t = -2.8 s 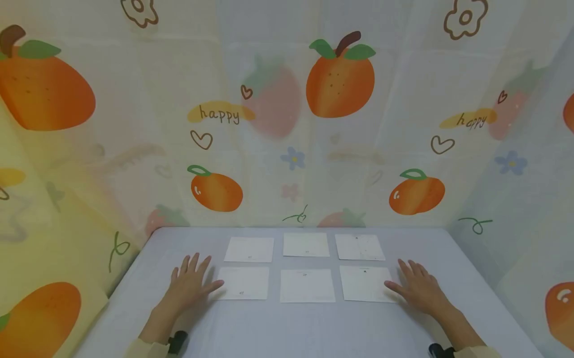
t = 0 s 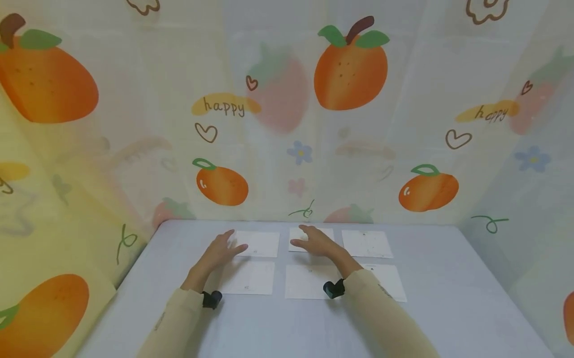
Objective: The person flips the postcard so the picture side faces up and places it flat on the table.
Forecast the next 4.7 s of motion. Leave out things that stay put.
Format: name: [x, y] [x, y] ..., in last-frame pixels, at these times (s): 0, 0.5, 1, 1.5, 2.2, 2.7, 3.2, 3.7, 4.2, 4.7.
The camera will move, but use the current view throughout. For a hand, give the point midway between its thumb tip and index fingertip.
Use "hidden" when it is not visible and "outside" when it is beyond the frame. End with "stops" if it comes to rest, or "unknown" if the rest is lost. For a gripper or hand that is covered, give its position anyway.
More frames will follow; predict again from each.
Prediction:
right hand: [290, 234] [282, 233] [273, 234] [270, 240] [271, 238] [273, 237] [271, 242] [272, 238] [273, 231] [276, 228]

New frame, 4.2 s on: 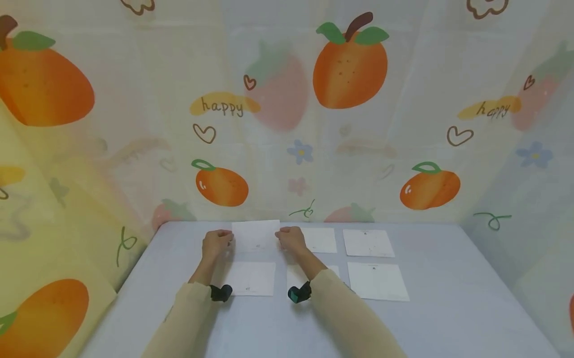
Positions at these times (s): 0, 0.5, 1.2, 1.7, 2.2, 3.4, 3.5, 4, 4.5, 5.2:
left hand: [227, 234] [227, 232] [225, 229] [225, 232] [225, 234] [226, 242] [227, 242] [225, 240] [233, 232] [260, 229]
right hand: [273, 232] [277, 229] [278, 228] [276, 230] [274, 237] [271, 247] [271, 248] [273, 245] [274, 235] [300, 227]

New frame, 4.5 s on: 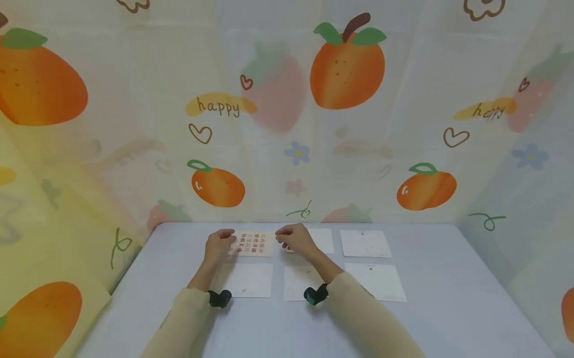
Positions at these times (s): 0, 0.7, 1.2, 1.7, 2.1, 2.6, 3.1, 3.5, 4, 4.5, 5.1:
left hand: [230, 233] [257, 229] [274, 232] [283, 231] [288, 233] [289, 236] [286, 238] [282, 238] [282, 238] [282, 237] [280, 233]
right hand: [271, 236] [297, 228] [315, 228] [320, 229] [323, 234] [324, 236] [324, 238] [328, 238] stops

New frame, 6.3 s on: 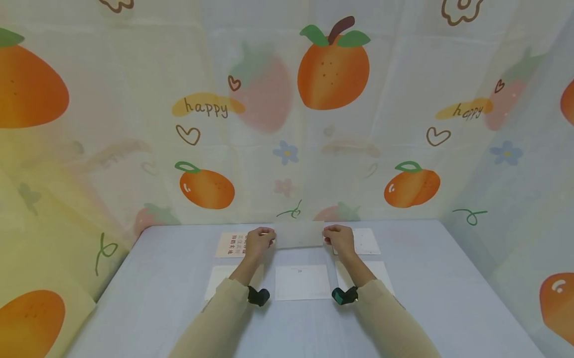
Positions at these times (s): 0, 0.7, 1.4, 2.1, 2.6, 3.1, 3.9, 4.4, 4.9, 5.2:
left hand: [269, 233] [269, 232] [271, 235] [271, 236] [271, 238] [271, 243] [271, 247] [272, 248] [270, 247] [274, 244]
right hand: [318, 231] [320, 229] [319, 232] [319, 234] [319, 237] [318, 239] [316, 243] [317, 245] [318, 245] [324, 240]

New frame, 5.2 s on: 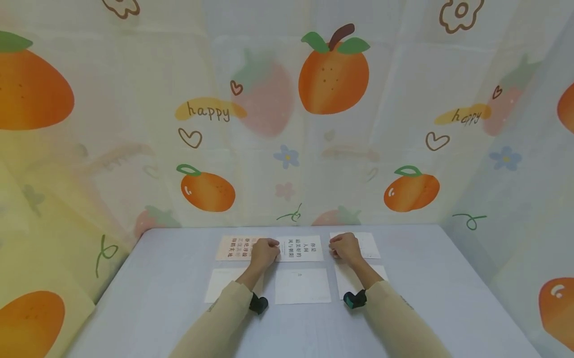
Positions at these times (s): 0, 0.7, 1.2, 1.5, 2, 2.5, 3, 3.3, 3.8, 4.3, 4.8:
left hand: [274, 247] [303, 244] [324, 247] [328, 248] [333, 248] [331, 249] [330, 250] [332, 250] [331, 246] [329, 243] [329, 240]
right hand: [324, 244] [348, 240] [363, 241] [369, 243] [368, 245] [370, 248] [373, 251] [373, 250] [376, 244] [375, 239] [375, 234]

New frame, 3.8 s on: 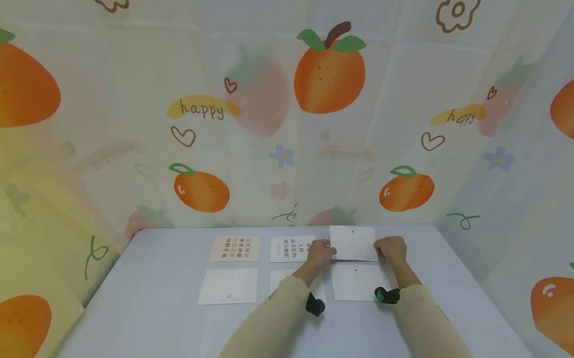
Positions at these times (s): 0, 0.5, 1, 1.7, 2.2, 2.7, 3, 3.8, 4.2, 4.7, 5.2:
left hand: [327, 246] [325, 243] [324, 240] [321, 235] [319, 234] [320, 234] [323, 237] [321, 244] [321, 247] [326, 253] [324, 254]
right hand: [371, 244] [370, 239] [370, 233] [370, 228] [371, 227] [367, 233] [369, 235] [369, 241] [369, 242] [372, 247] [366, 247]

